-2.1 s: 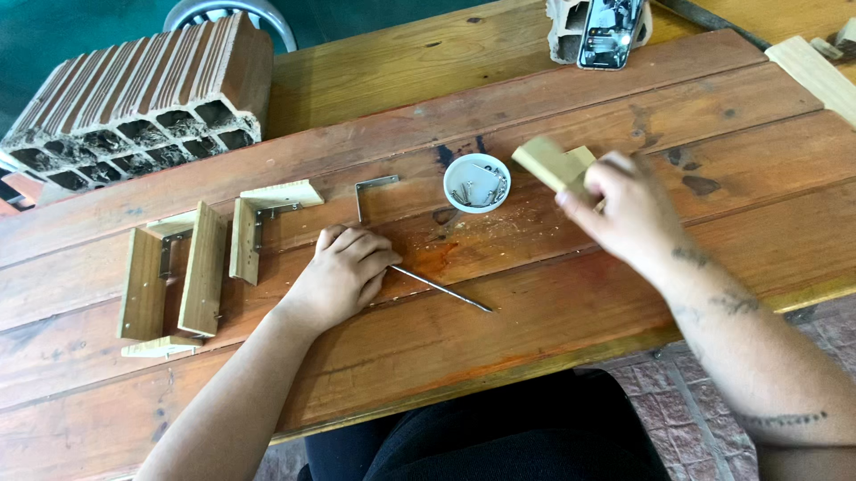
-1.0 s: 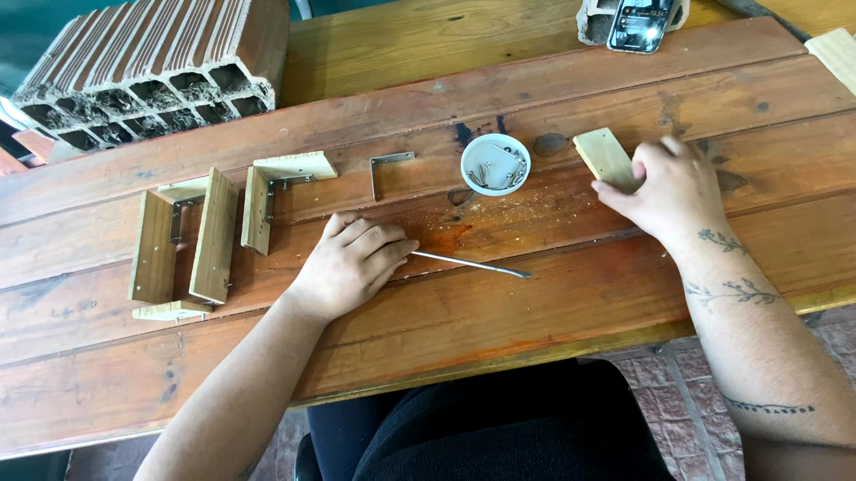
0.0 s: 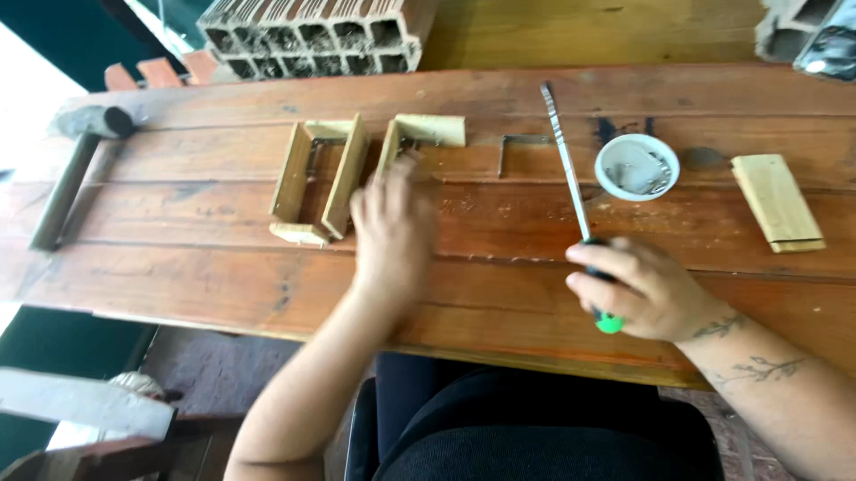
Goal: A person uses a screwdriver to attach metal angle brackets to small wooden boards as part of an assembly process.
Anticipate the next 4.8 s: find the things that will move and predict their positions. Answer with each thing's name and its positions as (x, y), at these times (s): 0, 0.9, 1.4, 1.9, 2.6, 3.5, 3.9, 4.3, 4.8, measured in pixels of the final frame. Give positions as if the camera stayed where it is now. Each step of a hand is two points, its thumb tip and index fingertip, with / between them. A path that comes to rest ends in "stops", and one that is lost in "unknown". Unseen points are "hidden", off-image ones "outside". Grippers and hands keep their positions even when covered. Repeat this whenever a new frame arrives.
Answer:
green and black screwdriver: (582, 224) (630, 219) (635, 218) (636, 220) (629, 206) (584, 169) (544, 166) (541, 167) (562, 166)
L-shaped two-board assembly with bracket: (412, 136) (435, 207) (481, 244) (480, 237) (498, 235) stops
left hand: (419, 201)/(416, 204) (381, 176)/(385, 155) (439, 200)/(441, 192) (468, 238)/(447, 175) (488, 258)/(490, 207) (483, 272)/(491, 206) (487, 273)/(490, 216) (487, 271)/(485, 225) (487, 267)/(488, 224)
right hand: (581, 291)/(569, 280) (616, 273)/(617, 267) (620, 271)/(623, 264) (621, 272)/(629, 257) (661, 133)/(669, 108) (589, 96)/(599, 98) (507, 143)/(516, 118) (502, 147)/(514, 138) (594, 101)/(556, 98)

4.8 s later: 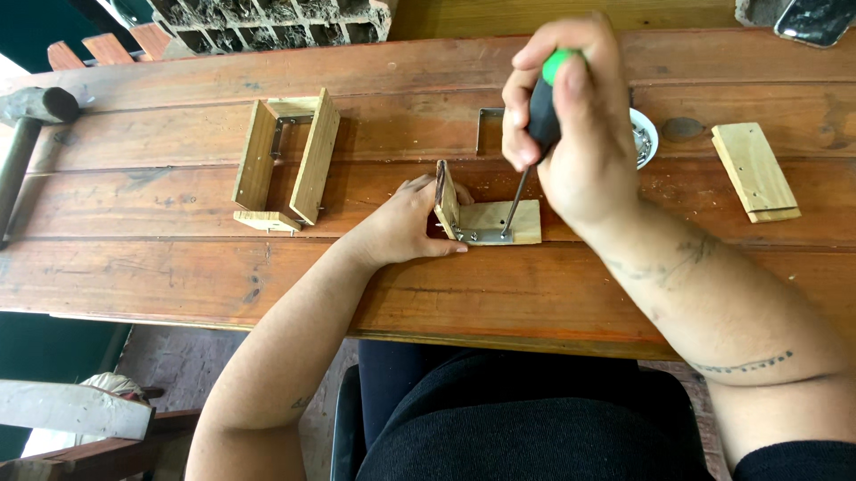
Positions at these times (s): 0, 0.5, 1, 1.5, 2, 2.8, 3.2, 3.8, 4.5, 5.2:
green and black screwdriver: (536, 142) (521, 157) (497, 144) (463, 145) (422, 155) (429, 156) (440, 151) (445, 143) (423, 143) (430, 149)
left hand: (467, 249)/(466, 205) (468, 252)/(466, 205) (467, 252)/(466, 205) (465, 254)/(464, 190) (466, 252)/(460, 179) (466, 251)/(458, 187) (466, 253)/(465, 181) (466, 252)/(461, 178) (465, 251)/(461, 181) (466, 251)/(457, 174)
right hand: (568, 68)/(528, 66) (533, 112)/(496, 99) (496, 98)/(487, 84) (437, 99)/(436, 93) (393, 102)/(373, 125) (401, 106)/(390, 145) (398, 94)/(410, 92) (414, 60)/(402, 84) (413, 67)/(358, 66) (429, 92)/(383, 67)

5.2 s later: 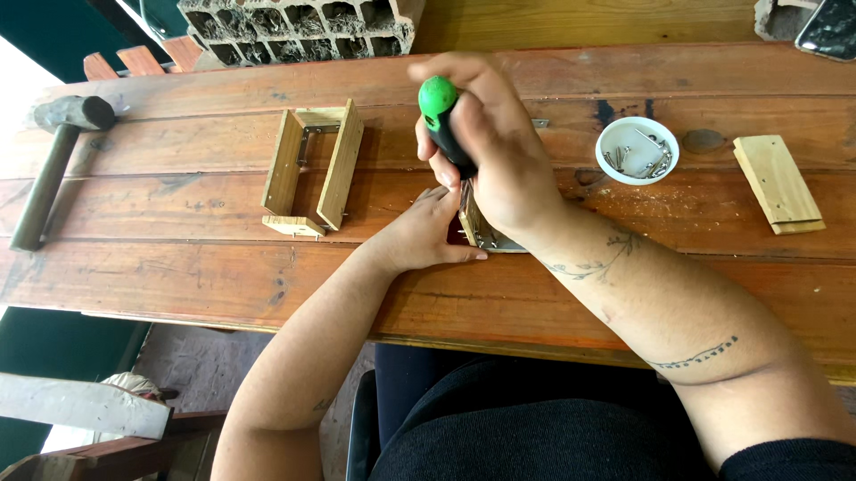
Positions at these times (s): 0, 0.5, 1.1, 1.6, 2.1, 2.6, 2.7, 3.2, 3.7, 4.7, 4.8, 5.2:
green and black screwdriver: (461, 159) (470, 154) (474, 150) (473, 149) (479, 150) (479, 147) (479, 146) (486, 139) (486, 141) (478, 144) (481, 142) (511, 181)
left hand: (485, 258)/(476, 183) (486, 257)/(469, 208) (494, 262)/(478, 181) (498, 260)/(483, 183) (495, 259)/(470, 176) (497, 258)/(476, 180) (496, 259)/(474, 180) (496, 258)/(476, 177) (497, 259)/(474, 181) (494, 260)/(475, 180) (494, 260)/(476, 178) (489, 263)/(479, 186)
right hand: (466, 106)/(418, 82) (452, 117)/(442, 73) (470, 107)/(470, 77) (462, 97)/(460, 85) (458, 91)/(468, 91) (490, 75)/(430, 89) (491, 71)/(431, 91) (496, 64)/(443, 86) (497, 64)/(444, 87) (487, 76)/(444, 61) (496, 75)/(453, 62) (471, 197)/(478, 193)

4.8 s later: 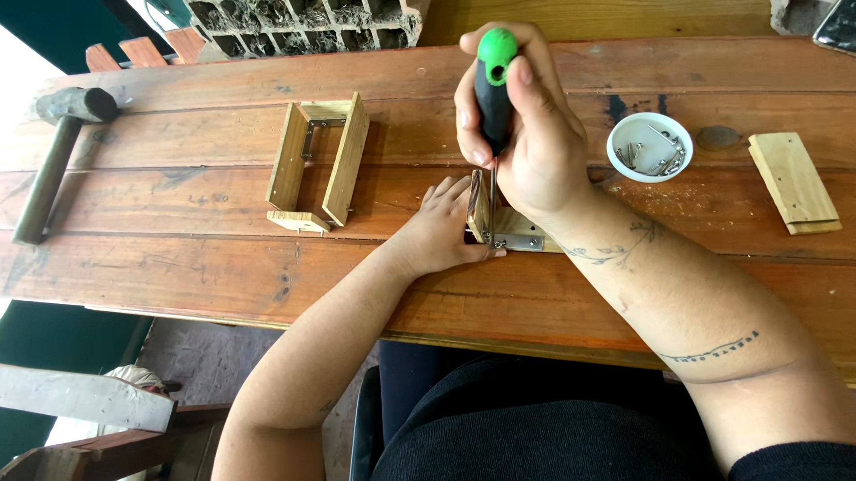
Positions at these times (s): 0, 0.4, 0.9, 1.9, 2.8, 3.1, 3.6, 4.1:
green and black screwdriver: (496, 136) (524, 178) (515, 228) (540, 205) (706, 107) (686, 107) (698, 86) (566, 128)
L-shaped two-board assembly with bracket: (500, 224) (504, 230) (480, 205) (494, 220) (482, 218) (476, 215) (489, 216) (495, 219)
left hand: (502, 257)/(484, 174) (497, 261)/(487, 182) (494, 261)/(482, 193) (499, 259)/(480, 177) (481, 252)/(480, 205) (473, 251)/(474, 211) (484, 250)/(485, 201) (491, 252)/(487, 201)
right hand: (515, 66)/(469, 52) (483, 193)/(490, 189) (500, 242)/(494, 216) (516, 224)/(509, 194) (668, 136)/(667, 131) (655, 128)/(668, 106) (667, 90)/(667, 88) (548, 95)/(555, 83)

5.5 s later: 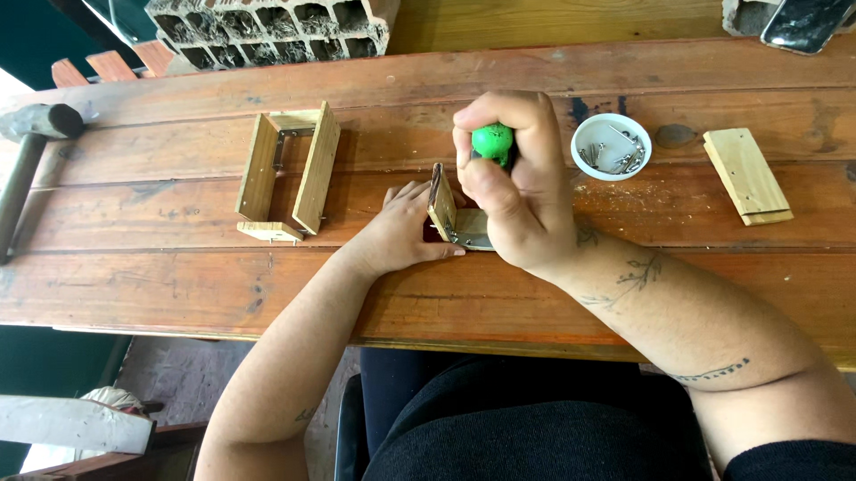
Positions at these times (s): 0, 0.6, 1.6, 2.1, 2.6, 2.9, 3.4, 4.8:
green and black screwdriver: (494, 158) (501, 154) (510, 157) (487, 158) (497, 154) (496, 150) (494, 151) (507, 141)
left hand: (465, 255)/(454, 190) (464, 262)/(461, 218) (462, 255)/(463, 205) stops
right hand: (474, 162)/(466, 125) (511, 105)/(472, 115) (511, 97)/(481, 88) (464, 112)/(452, 116) (500, 111)/(457, 112) (472, 84)/(467, 98) (504, 110)/(473, 116) (481, 94)/(487, 85)

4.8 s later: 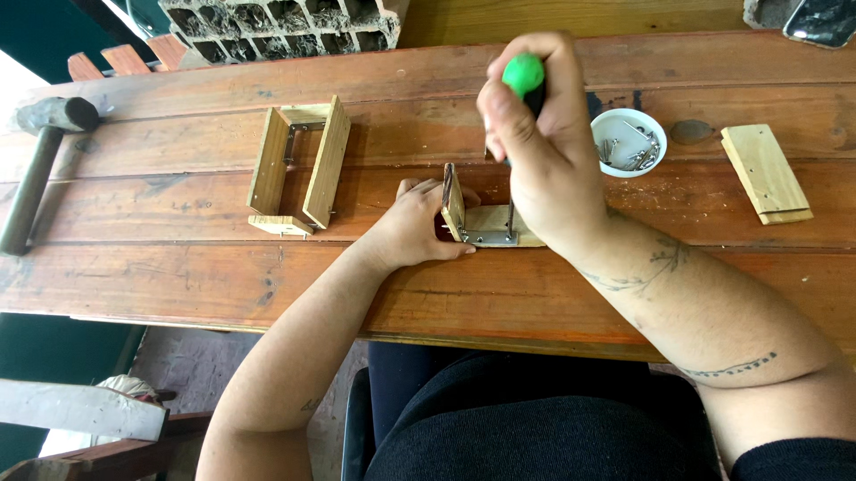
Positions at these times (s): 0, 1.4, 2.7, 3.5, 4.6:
green and black screwdriver: (518, 136) (535, 135) (521, 135) (515, 184) (513, 137)
right hand: (492, 88)/(498, 80) (572, 38)/(526, 55) (507, 71)/(514, 68) (537, 172)/(484, 220) (481, 77)/(481, 98)

